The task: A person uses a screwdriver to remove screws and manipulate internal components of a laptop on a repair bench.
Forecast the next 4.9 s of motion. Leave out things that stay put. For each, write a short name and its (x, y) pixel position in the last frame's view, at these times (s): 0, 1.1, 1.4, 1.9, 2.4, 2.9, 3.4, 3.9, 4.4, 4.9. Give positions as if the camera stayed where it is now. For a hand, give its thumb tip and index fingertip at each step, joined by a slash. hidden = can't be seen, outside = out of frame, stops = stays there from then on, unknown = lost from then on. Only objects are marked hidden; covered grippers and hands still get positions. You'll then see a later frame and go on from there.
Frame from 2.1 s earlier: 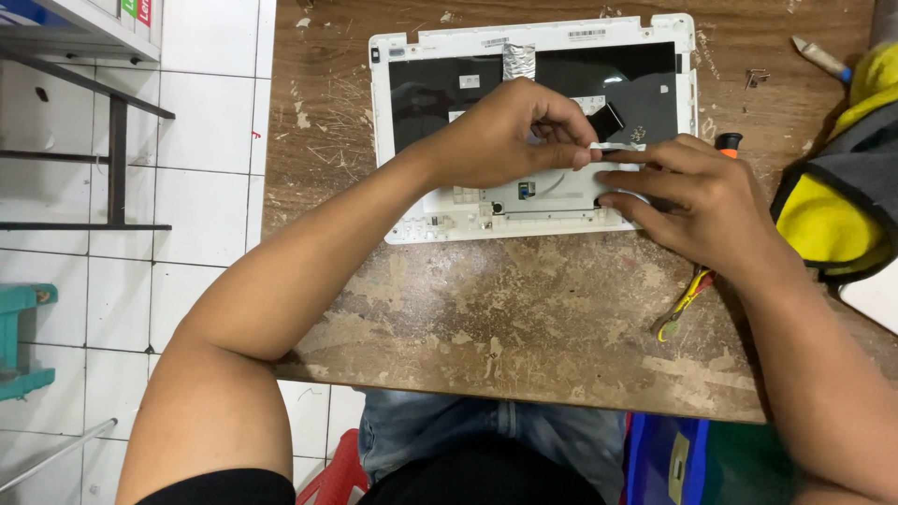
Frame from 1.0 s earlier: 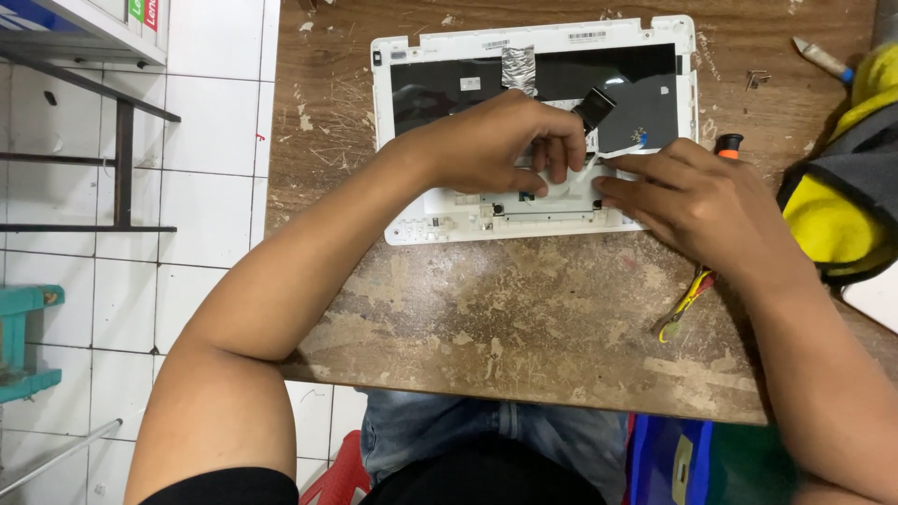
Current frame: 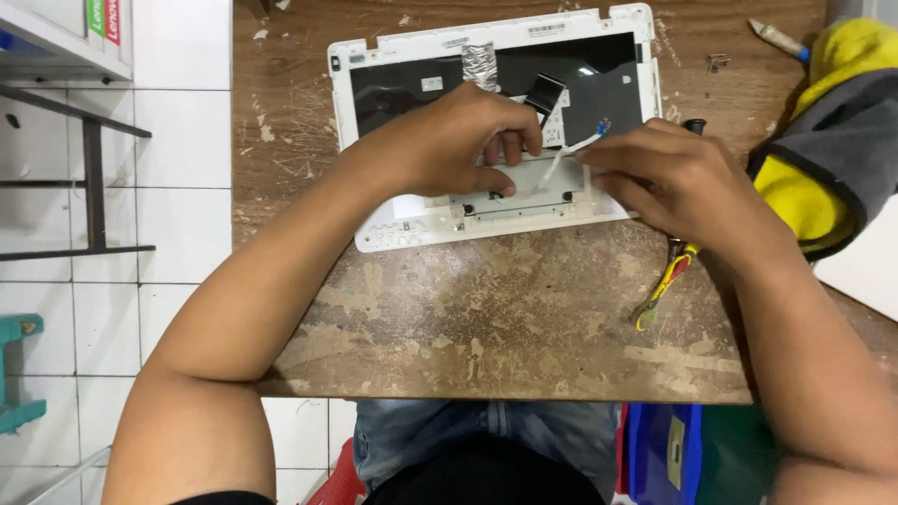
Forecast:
orange and black screwdriver: (692, 130) (692, 130) (692, 130) (692, 130) (692, 130) (692, 130) (691, 173) (737, 110) (723, 94) (716, 94)
silver touchpad plate: (522, 187) (529, 185) (528, 185) (526, 186) (530, 184) (549, 184) (551, 182) (536, 195) stops
left hand: (508, 199)/(529, 164) (527, 192)/(532, 171) (529, 186)/(526, 164) (522, 179)/(520, 167) (524, 177)/(533, 169) (542, 180)/(562, 154) (543, 183)/(559, 159) (531, 200)/(552, 169) stops
right hand: (598, 181)/(582, 161) (589, 180)/(576, 160) (583, 190)/(576, 160) (585, 183)/(576, 151) (602, 172)/(595, 166) (652, 196)/(716, 199) (668, 195)/(701, 196) (692, 135)/(721, 125) (674, 107)/(708, 89) (669, 107)/(701, 94)

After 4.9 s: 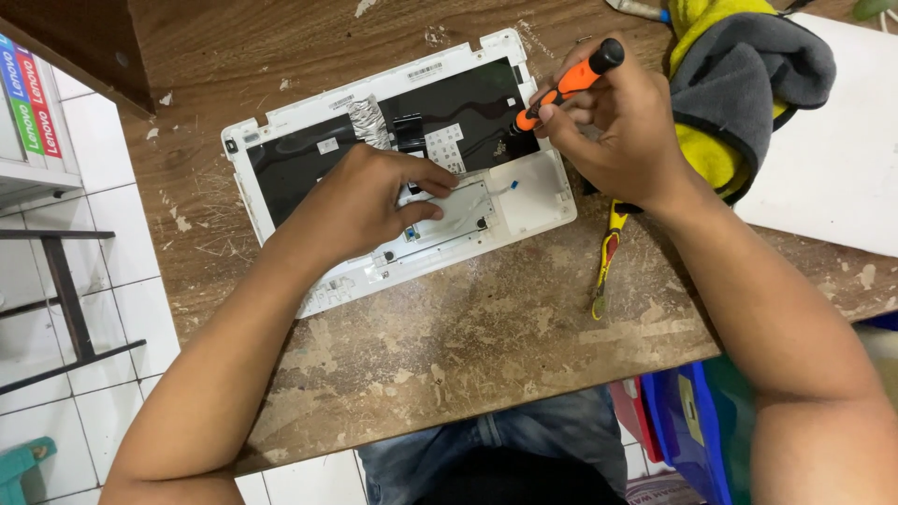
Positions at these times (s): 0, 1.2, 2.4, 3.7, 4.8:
orange and black screwdriver: (564, 88) (591, 76) (583, 98) (590, 105) (563, 124)
silver touchpad plate: (441, 220) (468, 218) stops
wide black ribbon cable: (408, 135) hidden hidden (456, 252) (442, 239)
left hand: (444, 222)/(458, 185) (471, 236)/(508, 165) (490, 252)/(502, 163) (496, 288)/(530, 186) (474, 300)/(460, 227)
right hand: (543, 103)/(563, 86) (559, 87)/(595, 71) (544, 113)/(593, 102) (537, 125)/(579, 107) (518, 145)/(575, 134)

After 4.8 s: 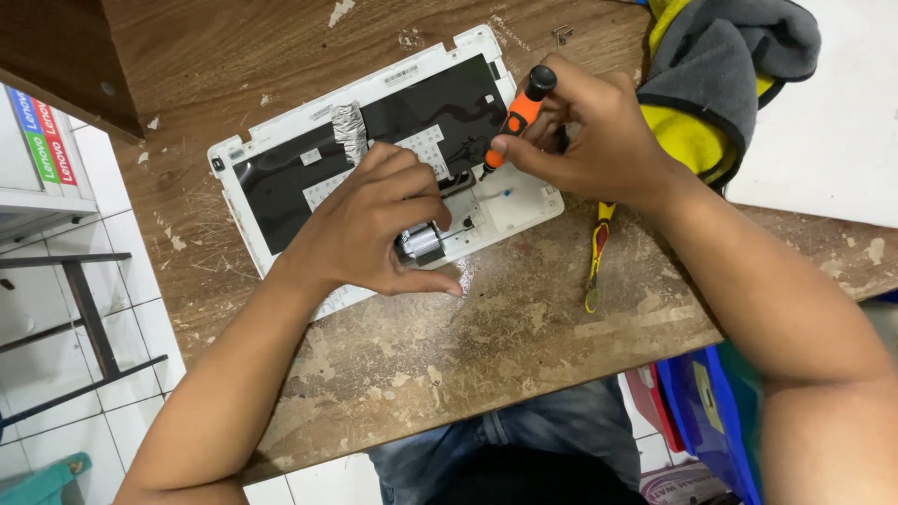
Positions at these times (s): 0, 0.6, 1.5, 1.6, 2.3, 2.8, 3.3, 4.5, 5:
orange and black screwdriver: (516, 121) (539, 106) (533, 110) (534, 110) (532, 110) (531, 110) (544, 99) (540, 119) (537, 127)
left hand: (459, 301)/(442, 229) (470, 220)/(454, 202) (461, 205)/(456, 198) (461, 205)/(456, 198) (457, 201)/(453, 197) (455, 200)/(452, 198) (459, 204)/(457, 197) (455, 196)/(446, 202) (457, 199)/(449, 198)
right hand: (493, 143)/(547, 127) (521, 118)/(552, 95) (518, 123)/(548, 99) (519, 123)/(547, 99) (513, 122)/(541, 107) (511, 124)/(535, 108) (525, 111)/(553, 97) (515, 136)/(545, 103) (511, 153)/(537, 118)

